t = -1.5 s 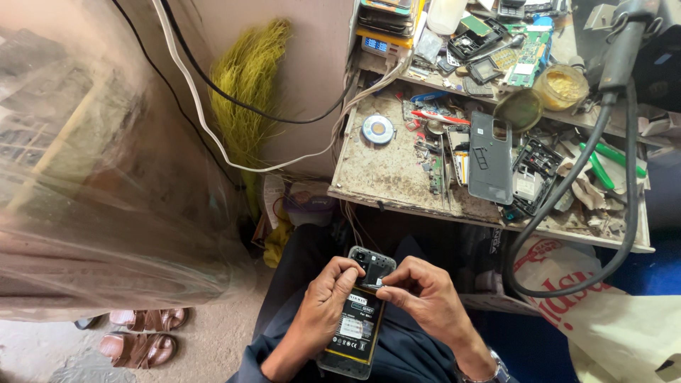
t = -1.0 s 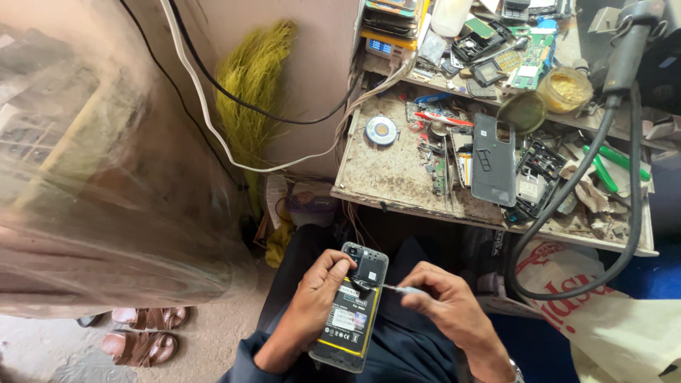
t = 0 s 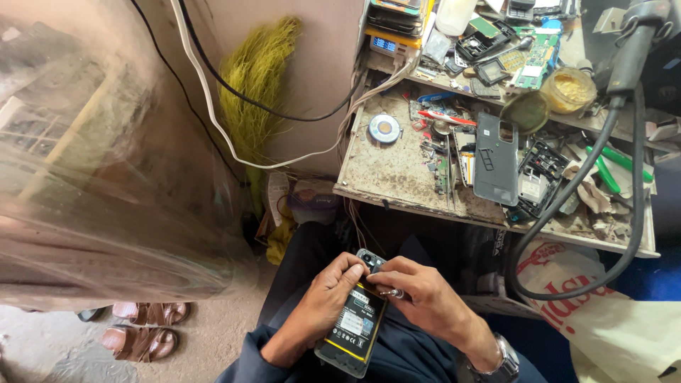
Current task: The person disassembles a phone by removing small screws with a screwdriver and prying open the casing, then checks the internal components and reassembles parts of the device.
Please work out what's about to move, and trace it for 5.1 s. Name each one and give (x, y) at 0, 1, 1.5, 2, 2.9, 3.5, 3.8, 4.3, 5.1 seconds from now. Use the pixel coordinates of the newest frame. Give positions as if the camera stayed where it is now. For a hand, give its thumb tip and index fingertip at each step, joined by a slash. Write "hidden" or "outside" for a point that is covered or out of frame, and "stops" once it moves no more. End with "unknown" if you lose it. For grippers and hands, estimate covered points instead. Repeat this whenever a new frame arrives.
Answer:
smartphone with exposed battery: (356, 315) (353, 317) (356, 314) (356, 312) (364, 310) (370, 296) (397, 260) (429, 247) (424, 262)
small precision screwdriver: (394, 294) (389, 307) (389, 310) (395, 311) (395, 309) (429, 289) (431, 285) (471, 267) (466, 255)
left hand: (360, 266)/(367, 274) (365, 268)/(371, 278) (370, 267)/(374, 278) (373, 265)/(376, 274) (382, 265)/(386, 277) (372, 246)/(378, 253) (387, 214)/(387, 214) (390, 177)/(387, 175) (385, 236)/(410, 226)
right hand: (386, 298)/(369, 278) (391, 295)/(375, 279) (387, 295)/(378, 278) (394, 297)/(381, 278) (395, 291)/(392, 276) (401, 280)/(412, 254) (405, 277)/(398, 270) (444, 256)/(428, 248) (437, 259)/(421, 257)

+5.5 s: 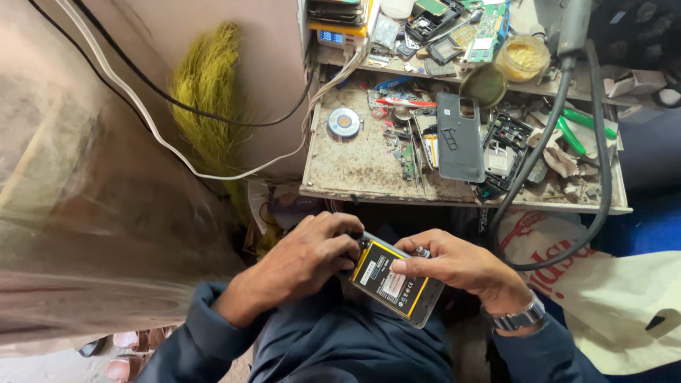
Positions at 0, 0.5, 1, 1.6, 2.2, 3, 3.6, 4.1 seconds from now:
smartphone with exposed battery: (386, 274) (367, 290) (371, 289) (368, 300) (367, 305) (371, 303) (367, 292) (358, 273)
small precision screwdriver: (422, 253) (389, 268) (398, 268) (394, 278) (392, 286) (408, 281) (419, 283) (410, 289)
left hand: (351, 270)/(355, 253) (340, 287)/(341, 281) (347, 290)/(347, 280) (346, 299)/(349, 286) (342, 308)/(345, 298) (352, 315)/(342, 279) (356, 309)/(358, 280) (353, 261)/(359, 246)
right hand: (396, 270)/(385, 271) (374, 284)/(374, 282) (378, 280)/(382, 273) (373, 290)/(378, 283) (371, 295)/(376, 289) (382, 293)/(381, 291) (390, 285)/(387, 282) (384, 281)/(381, 275)

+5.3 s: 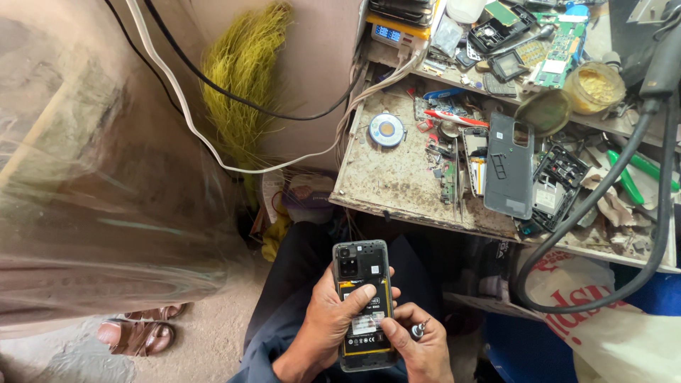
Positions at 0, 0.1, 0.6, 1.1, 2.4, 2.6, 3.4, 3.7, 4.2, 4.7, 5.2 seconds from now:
smartphone with exposed battery: (364, 305) (363, 306) (353, 309) (350, 316) (345, 311) (343, 309) (345, 315) (344, 316) (345, 319) stops
small precision screwdriver: (418, 331) (417, 331) (416, 300) (391, 303) (429, 209) (432, 220) (407, 286) (406, 288) (397, 296) (397, 300) (398, 303)
left hand: (373, 285)/(370, 258) (372, 286)/(369, 259) (361, 291)/(358, 263) (358, 299)/(355, 275) (349, 292)/(342, 265) (347, 288)/(341, 265) (345, 288)/(331, 250) (346, 291)/(333, 252) (347, 291)/(355, 285) (348, 292)/(356, 287) (347, 292)/(357, 290)
right hand: (387, 322)/(386, 323) (386, 323)/(385, 323) (409, 315)/(411, 277) (375, 303)/(380, 288) (410, 203)/(418, 194) (417, 213)/(425, 204) (395, 281)/(395, 272) (395, 284)/(394, 275) (388, 292)/(384, 285) (385, 299)/(384, 288) (386, 302)/(387, 291)

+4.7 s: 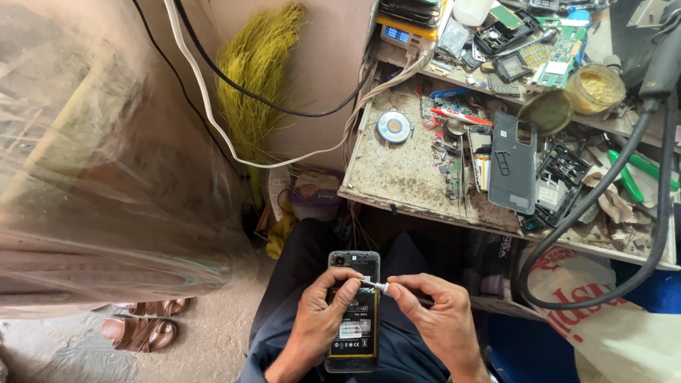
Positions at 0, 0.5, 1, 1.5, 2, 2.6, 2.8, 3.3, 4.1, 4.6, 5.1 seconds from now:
smartphone with exposed battery: (353, 312) (351, 314) (354, 316) (350, 314) (346, 299) (327, 262) (325, 263) (321, 262) stops
small precision screwdriver: (403, 293) (405, 295) (403, 297) (423, 296) (433, 301) (389, 331) (381, 331) (370, 329) (371, 325) (362, 320) (361, 321)
left hand: (356, 284)/(363, 280) (354, 284)/(364, 283) (355, 285)/(365, 286) (345, 290)/(344, 256) (341, 288)/(351, 266) (329, 270)/(329, 224) (329, 273)/(327, 225) (331, 277)/(325, 228) (328, 277)/(317, 227) stops
right hand: (392, 291)/(391, 281) (393, 294)/(394, 283) (390, 299)/(391, 285) (411, 292)/(411, 283) (425, 297)/(422, 287) (377, 327)/(382, 314) (366, 329)/(371, 315) (354, 340)/(358, 318) (352, 327)/(359, 309) (348, 322)/(352, 299) (345, 323)/(352, 299)

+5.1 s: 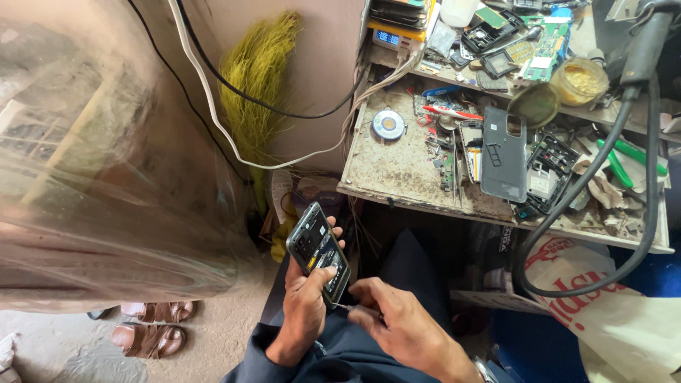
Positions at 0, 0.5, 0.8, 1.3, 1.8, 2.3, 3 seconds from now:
smartphone with exposed battery: (319, 254) (321, 259) (321, 260) (323, 262) (332, 262) (340, 264) (353, 256)
small precision screwdriver: (364, 312) (360, 316) (360, 316) (360, 317) (367, 306) (385, 310) (401, 288)
left hand: (331, 272)/(321, 224) (332, 277)/(326, 228) (332, 277)/(327, 229) (333, 279)/(326, 229) (351, 266)/(315, 225) (365, 271)/(318, 223) (338, 255)/(329, 218)
right hand: (349, 314)/(354, 291) (348, 316)/(352, 297) (349, 319)/(352, 296) (350, 317)/(356, 305) (340, 326)/(353, 293) (359, 313)/(361, 296) (380, 294)/(373, 279)

